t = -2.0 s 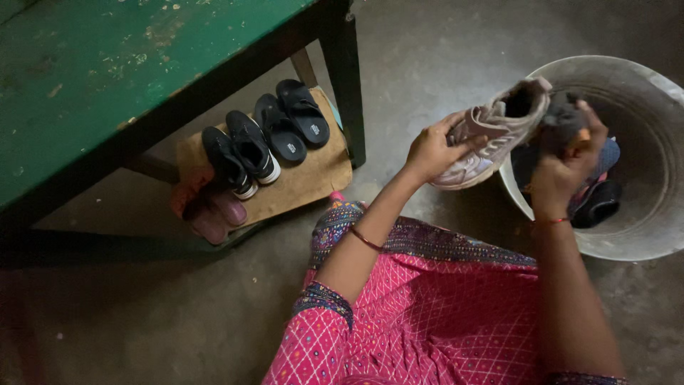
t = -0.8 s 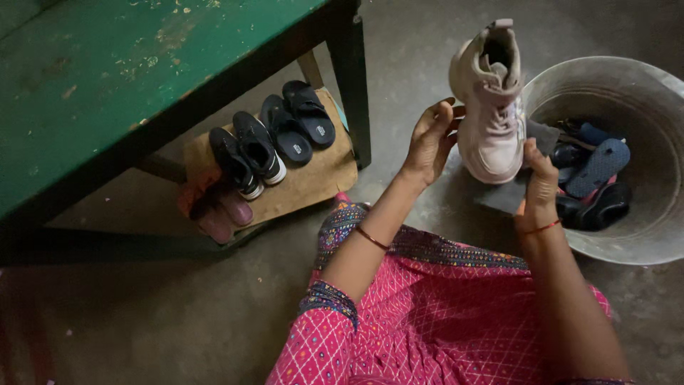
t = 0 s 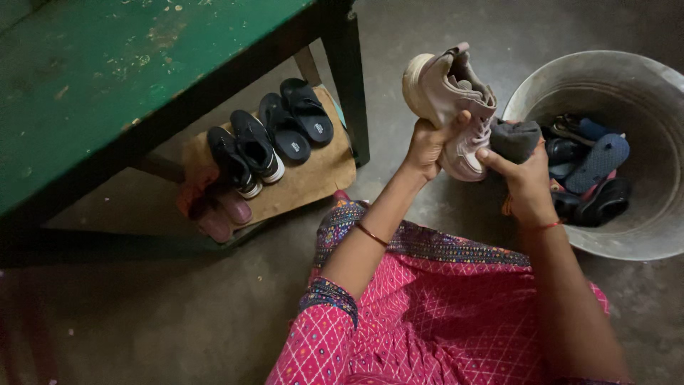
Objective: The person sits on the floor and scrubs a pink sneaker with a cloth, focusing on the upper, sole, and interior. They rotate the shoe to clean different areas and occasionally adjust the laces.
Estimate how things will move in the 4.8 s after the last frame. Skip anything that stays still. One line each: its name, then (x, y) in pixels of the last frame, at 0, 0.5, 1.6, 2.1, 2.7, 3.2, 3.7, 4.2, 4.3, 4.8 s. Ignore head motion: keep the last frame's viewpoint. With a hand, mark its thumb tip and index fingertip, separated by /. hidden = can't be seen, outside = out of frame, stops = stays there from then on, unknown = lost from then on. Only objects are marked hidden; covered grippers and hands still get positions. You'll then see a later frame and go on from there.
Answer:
pink sneaker: (454, 110) (437, 104) (452, 112) (449, 113) (465, 128) (456, 112) (465, 115) (467, 117) (467, 114) (425, 104)
dark grey cloth: (514, 144) (487, 152) (508, 146) (502, 168) (512, 147) (535, 143) (528, 147) (511, 150) (497, 147) (478, 168)
left hand: (463, 119)/(467, 109) (448, 105)/(448, 97) (443, 96)/(470, 101) (438, 97)/(472, 93) (465, 124)/(477, 123) (450, 106)/(457, 109) (470, 117)/(459, 109) (472, 114)/(467, 119) (474, 117)/(468, 121) (436, 97)/(427, 100)
right hand: (482, 156)/(506, 130) (484, 166)/(496, 134) (526, 154)/(517, 132) (514, 170)/(516, 151) (519, 157)/(523, 131) (537, 145)/(550, 128) (516, 153)/(541, 128) (500, 151)/(535, 124) (481, 156)/(499, 127) (491, 186)/(476, 160)

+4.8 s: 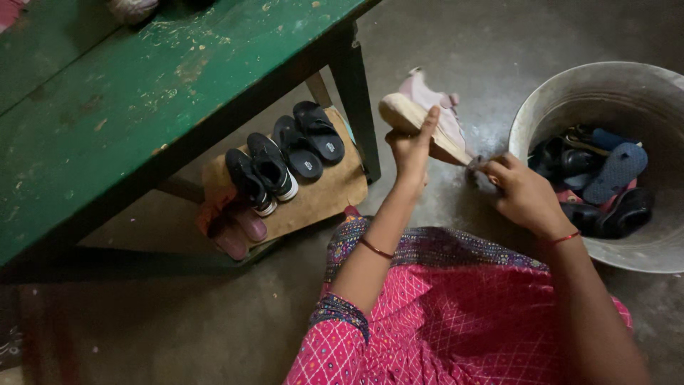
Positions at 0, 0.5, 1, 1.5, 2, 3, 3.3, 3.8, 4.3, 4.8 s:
pink sneaker: (427, 118) (441, 121) (491, 104) (493, 113) (476, 121) (462, 121) (480, 140) (483, 147) (484, 151) (479, 143)
dark grey cloth: (483, 176) (525, 153) (543, 168) (536, 179) (531, 176) (528, 160) (562, 144) (554, 153) (562, 148) (514, 173)
left hand: (437, 110)/(429, 113) (438, 117)/(431, 119) (442, 127)/(447, 109) (469, 138)/(458, 98) (448, 141)/(444, 90) (455, 120)/(450, 99) (479, 137)/(465, 116) (486, 143)/(471, 121) (492, 153)/(472, 124) (478, 141)/(468, 117)
right hand: (497, 194)/(480, 169) (509, 150)/(527, 133) (559, 142)/(568, 122) (551, 139)/(535, 130) (534, 144)/(526, 133) (512, 156)/(526, 134) (530, 143)/(564, 131) (534, 144)/(548, 140) (540, 138)/(572, 123) (515, 178)/(517, 163)

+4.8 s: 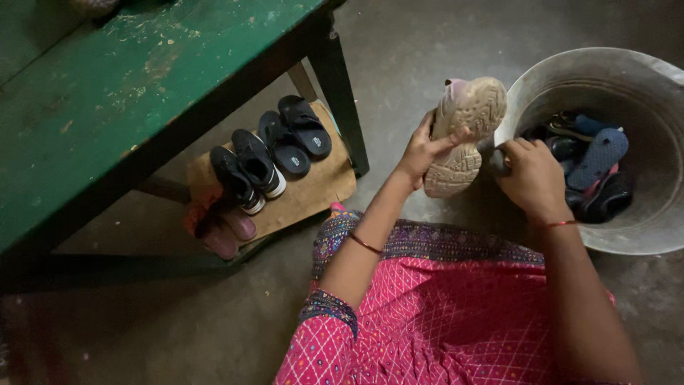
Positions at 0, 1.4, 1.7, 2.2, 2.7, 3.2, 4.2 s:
pink sneaker: (464, 135) (473, 137) (473, 136) (469, 135) (449, 126) (436, 120) (438, 119)
dark grey cloth: (500, 164) (523, 155) (522, 154) (545, 147) (519, 156) (471, 165) (473, 167)
left hand: (462, 133)/(453, 109) (481, 150)/(465, 110) (485, 153)/(464, 111) (472, 142)/(459, 107) (442, 115)/(442, 102) (430, 108)/(425, 100) (436, 111)/(427, 100)
right hand: (501, 169)/(502, 154) (512, 139)/(518, 137) (512, 143)/(520, 141) (544, 142)/(551, 138) (508, 133)/(518, 135) (461, 182)/(442, 167) (461, 182)/(449, 161)

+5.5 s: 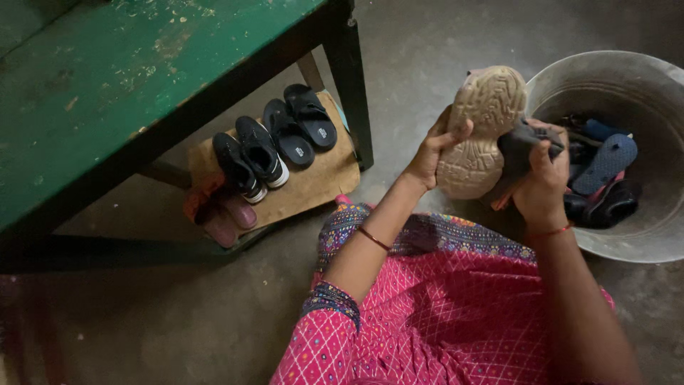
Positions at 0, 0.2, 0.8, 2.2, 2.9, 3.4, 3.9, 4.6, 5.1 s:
pink sneaker: (481, 132) (474, 126) (480, 126) (511, 125) (512, 127) (543, 103) (488, 109) (467, 116) (472, 118)
dark grey cloth: (522, 150) (520, 142) (518, 149) (573, 151) (588, 138) (587, 148) (613, 137) (528, 149) (490, 157)
left hand: (467, 124)/(476, 101) (458, 116)/(470, 98) (472, 124)/(470, 98) (513, 349)/(549, 284) outside (466, 120)/(468, 124) (452, 109)/(444, 91) (442, 117)/(421, 95) (453, 139)/(440, 100)
right hand: (545, 147)/(537, 126) (513, 148)/(525, 114) (509, 158)/(517, 132) (565, 133)/(607, 114) (561, 132)/(610, 110) (600, 122)/(623, 106) (595, 148)/(658, 119) (540, 157)/(535, 135) (502, 170)/(498, 145)

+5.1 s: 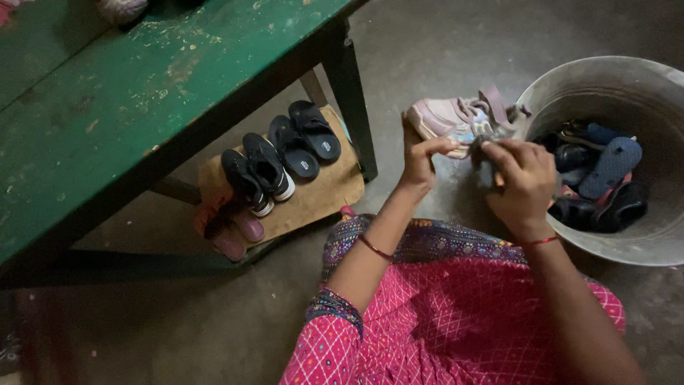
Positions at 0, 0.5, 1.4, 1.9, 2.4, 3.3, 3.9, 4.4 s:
pink sneaker: (465, 123) (470, 124) (503, 110) (498, 113) (501, 113) (500, 113) (501, 126) (492, 155)
dark grey cloth: (483, 158) (567, 144) (541, 156) (547, 152) (552, 152) (549, 157) (569, 145) (556, 150)
left hand: (447, 143)/(434, 107) (426, 128)/(425, 100) (466, 126)/(463, 107) (463, 129)/(466, 120) (466, 128)/(463, 118) (460, 120)/(425, 95) (474, 144)/(440, 93) (478, 191)/(473, 131)
right hand: (496, 170)/(490, 147) (562, 130)/(586, 115) (540, 139)/(566, 114) (531, 145)/(574, 121) (537, 144)/(584, 120) (546, 145)/(573, 113) (553, 149)/(572, 116) (529, 166)/(552, 123)

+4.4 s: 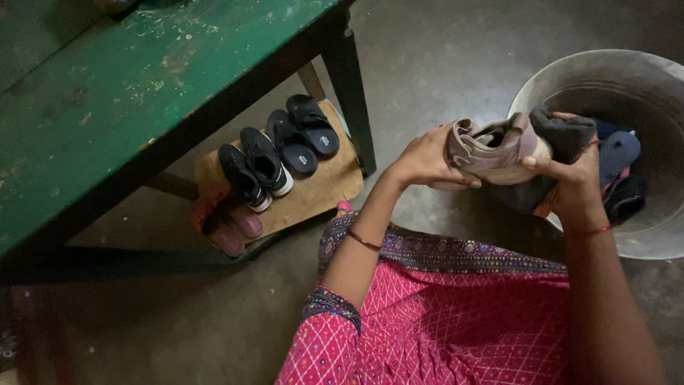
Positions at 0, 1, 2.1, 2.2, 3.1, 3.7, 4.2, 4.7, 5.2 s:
pink sneaker: (492, 150) (486, 134) (489, 183) (493, 192) (494, 157) (476, 133) (485, 135) (488, 141) (482, 133)
dark grey cloth: (556, 144) (520, 158) (544, 165) (528, 168) (556, 131) (525, 139) (529, 149) (558, 137) (545, 126)
left hand: (477, 186)/(472, 126) (478, 163)/(453, 116) (474, 206)/(489, 162) (472, 211)/(491, 172) (485, 182)/(477, 135) (483, 158)/(458, 126) (484, 163)/(464, 123) (484, 170)/(469, 126) (479, 160)/(457, 122)
right hand: (529, 162)/(552, 117) (529, 156)/(527, 137) (541, 166)/(524, 151) (529, 173)/(511, 158) (543, 136)/(563, 107) (540, 151)/(533, 123) (536, 146)/(532, 128) (548, 140)/(583, 111) (532, 132)/(558, 112)

